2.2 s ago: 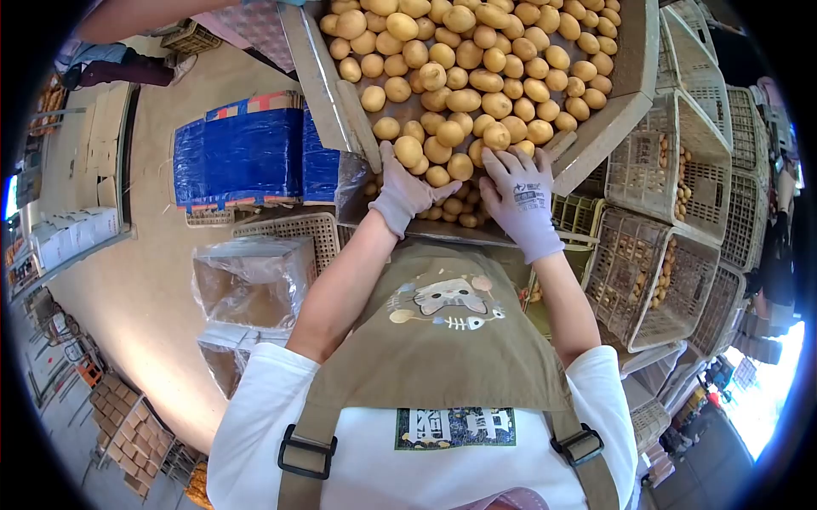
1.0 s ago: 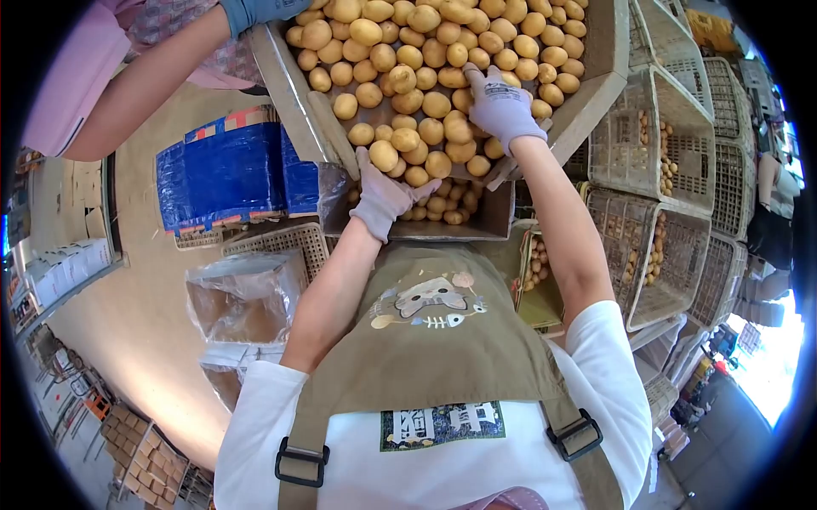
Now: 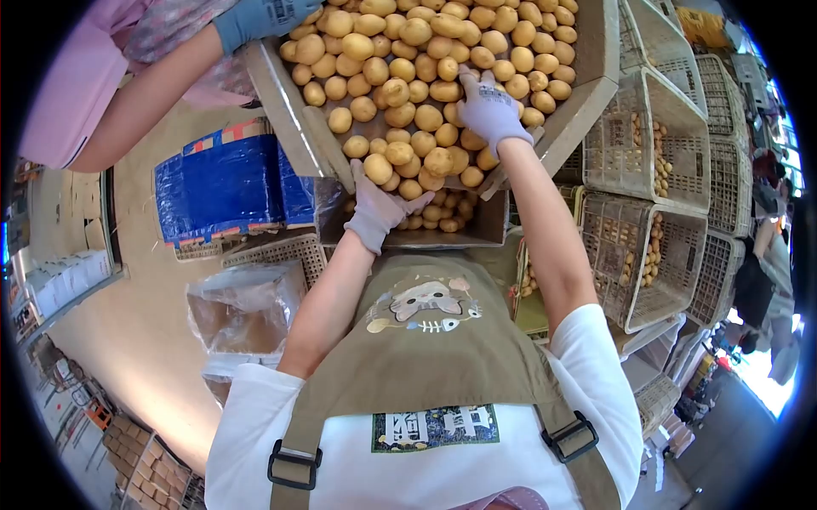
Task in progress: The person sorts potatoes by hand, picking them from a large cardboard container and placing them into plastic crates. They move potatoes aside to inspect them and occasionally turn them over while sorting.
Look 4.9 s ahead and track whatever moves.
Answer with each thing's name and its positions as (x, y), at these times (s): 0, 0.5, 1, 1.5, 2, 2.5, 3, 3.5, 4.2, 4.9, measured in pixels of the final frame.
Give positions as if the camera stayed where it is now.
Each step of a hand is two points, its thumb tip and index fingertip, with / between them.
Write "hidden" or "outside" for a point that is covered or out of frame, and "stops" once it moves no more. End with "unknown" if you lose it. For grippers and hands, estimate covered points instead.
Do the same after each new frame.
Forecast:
round yellow potato: (378, 168) (393, 178) (397, 187) hidden hidden hidden hidden hidden hidden hidden
blemished yellow potato: (396, 92) (396, 92) (396, 92) (396, 92) (389, 110) hidden hidden hidden hidden hidden
left hand: (354, 156)/(400, 148) (372, 162)/(399, 156) (385, 175)/(401, 166) (355, 152)/(405, 147) (357, 154)/(406, 154) (369, 149)/(405, 154) (389, 173)/(395, 163) (367, 159)/(395, 154) (392, 166)/(406, 160) (387, 165)/(412, 155)
right hand: (468, 99)/(463, 67) (458, 172)/(455, 146) (425, 200)/(416, 169) (410, 133)/(409, 107) (390, 119)/(388, 102) (532, 234)/(537, 206) (449, 151)/(450, 120) (433, 152)/(430, 128) (482, 169)/(475, 141) (445, 165)/(435, 136)

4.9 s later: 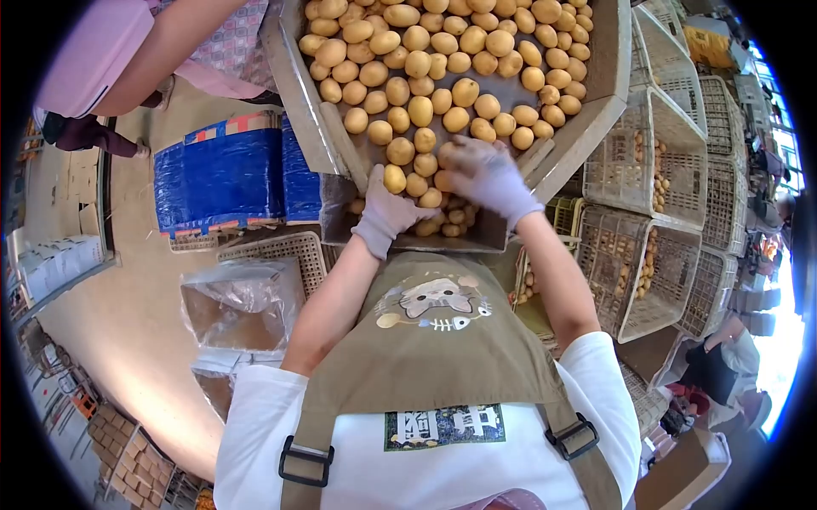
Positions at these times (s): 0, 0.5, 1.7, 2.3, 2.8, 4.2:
left hand: (400, 168)/(423, 159) (448, 204)/(435, 158) (372, 151)/(411, 154) (392, 163)/(407, 163) (363, 148)/(414, 149) (371, 143)/(416, 132)
right hand: (457, 172)/(449, 143) (452, 223)/(442, 187) (447, 174)/(446, 140) (469, 152)/(471, 140) (453, 139)/(457, 119) (451, 107)/(446, 88)

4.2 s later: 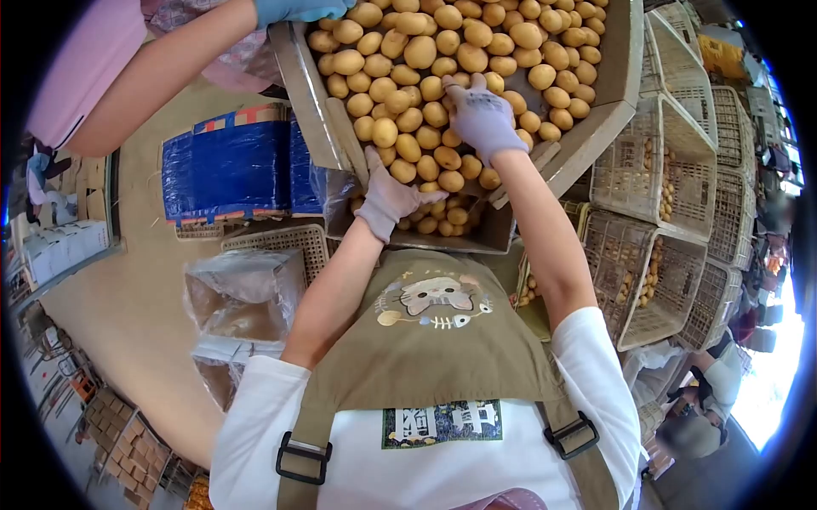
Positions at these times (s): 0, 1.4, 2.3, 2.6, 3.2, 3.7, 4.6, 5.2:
oval yellow potato: (457, 84) (467, 87) (651, 355) hidden hidden hidden hidden hidden
small yellow potato: hidden hidden hidden hidden (485, 125) (672, 284) hidden hidden
small yellow potato: hidden hidden hidden hidden hidden hidden (450, 129) (700, 195)
left hand: (376, 139)/(422, 131) (373, 155)/(419, 158) (398, 148)/(428, 149) (403, 156)/(433, 154) (440, 192)/(430, 157) (417, 162)/(430, 142) (404, 165)/(410, 141) (381, 147)/(420, 146)
right hand: (457, 106)/(453, 88) (464, 106)/(470, 84) (659, 355)/(661, 353) (680, 351)/(695, 352) (486, 137)/(486, 112) (538, 182)/(542, 158) (468, 160)/(461, 141) (578, 167)/(604, 148)

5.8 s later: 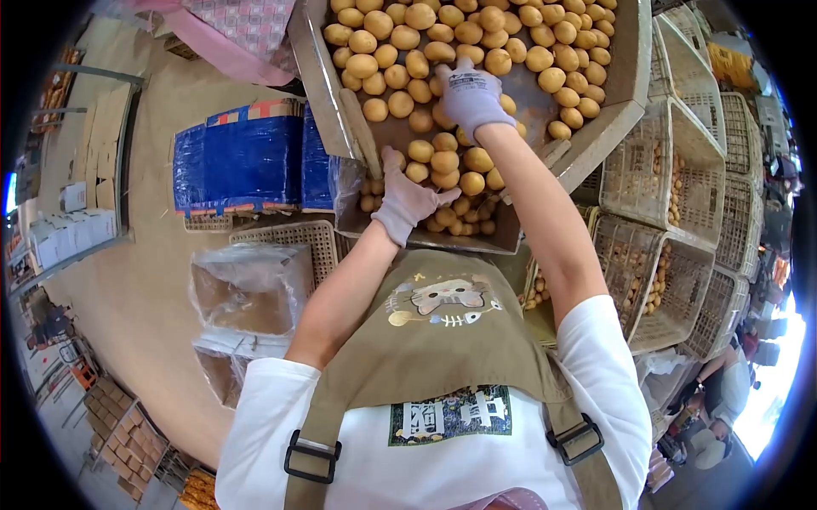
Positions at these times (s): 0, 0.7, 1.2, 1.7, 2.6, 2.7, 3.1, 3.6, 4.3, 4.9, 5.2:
oval yellow potato: (449, 80) (688, 369) hidden hidden hidden hidden hidden hidden hidden hidden hidden
round yellow potato: hidden hidden hidden (506, 141) (689, 379) (683, 382) hidden hidden hidden hidden hidden
left hand: (390, 145)/(429, 146) (405, 146)/(441, 148) (433, 176)/(432, 155) (390, 145)/(434, 149) (399, 137)/(438, 154) (399, 137)/(438, 154) (412, 153)/(433, 155) (430, 185)/(428, 141) (384, 141)/(437, 144) (413, 145)/(434, 148) (400, 151)/(429, 161)
right hand: (448, 96)/(446, 74) (680, 356)/(676, 343) (495, 214)/(500, 185) (450, 208)/(447, 175) (681, 336)/(681, 326) (678, 299)/(674, 290) (475, 199)/(479, 172) (450, 202)/(449, 173) (462, 147)/(474, 122) (505, 182)/(515, 153) (465, 173)/(468, 137)

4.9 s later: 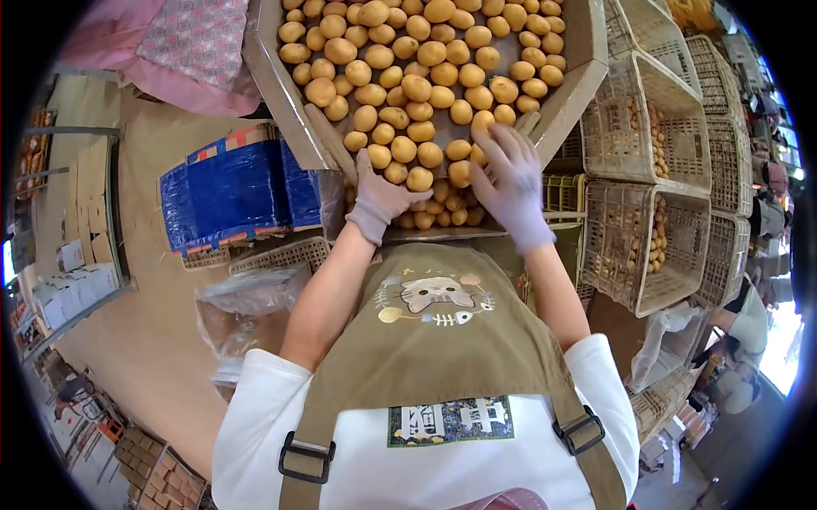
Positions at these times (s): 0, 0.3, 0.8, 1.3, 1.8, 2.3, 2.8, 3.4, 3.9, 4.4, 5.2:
long yellow potato: hidden hidden hidden hidden hidden (385, 108) (501, 126) hidden hidden hidden hidden
small yellow potato: hidden hidden hidden hidden hidden hidden (526, 101) (528, 89) (664, 89) hidden hidden
large yellow potato: hidden hidden hidden hidden hidden hidden (410, 89) (410, 89) (410, 89) (410, 89) (419, 145)
left hand: (382, 144)/(405, 144) (372, 153)/(403, 158) (363, 151)/(406, 133) (367, 138)/(416, 132) (395, 158)/(412, 156) (356, 148)/(403, 142) (354, 147)/(403, 136) (353, 150)/(402, 139) (357, 150)/(405, 140) (358, 152)/(387, 147) (369, 140)/(406, 136)
right hand: (476, 162)/(480, 133) (439, 162)/(436, 127) (489, 98)/(493, 77) unknown

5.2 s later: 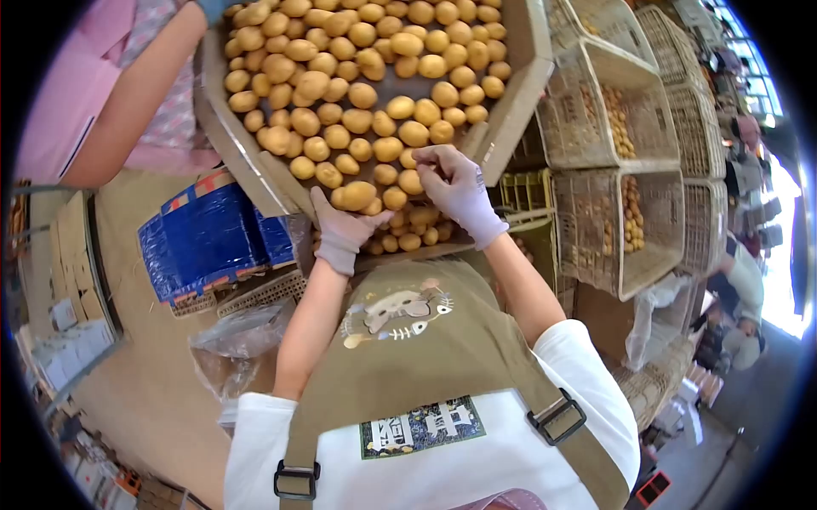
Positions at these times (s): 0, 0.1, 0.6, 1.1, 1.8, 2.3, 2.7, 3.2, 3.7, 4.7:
large yellow potato: (357, 195) (365, 194) (573, 185) hidden hidden hidden hidden hidden hidden hidden
left hand: (324, 180)/(360, 168) (328, 180)/(364, 172) (395, 206)/(376, 174) (326, 177)/(379, 196) (328, 187)/(361, 180) (316, 186)/(354, 164) (314, 182)/(356, 165) (333, 182)/(364, 171) (315, 183)/(355, 175) (305, 182)/(354, 169)
right hand: (411, 172)/(408, 159) (411, 183)/(410, 167) (503, 184)/(518, 155) (665, 256)/(664, 247) (400, 193)/(397, 162) (397, 195)/(384, 163) (394, 175)/(387, 147) (516, 220)/(517, 197) (404, 170)/(401, 130) (458, 77)/(466, 63)

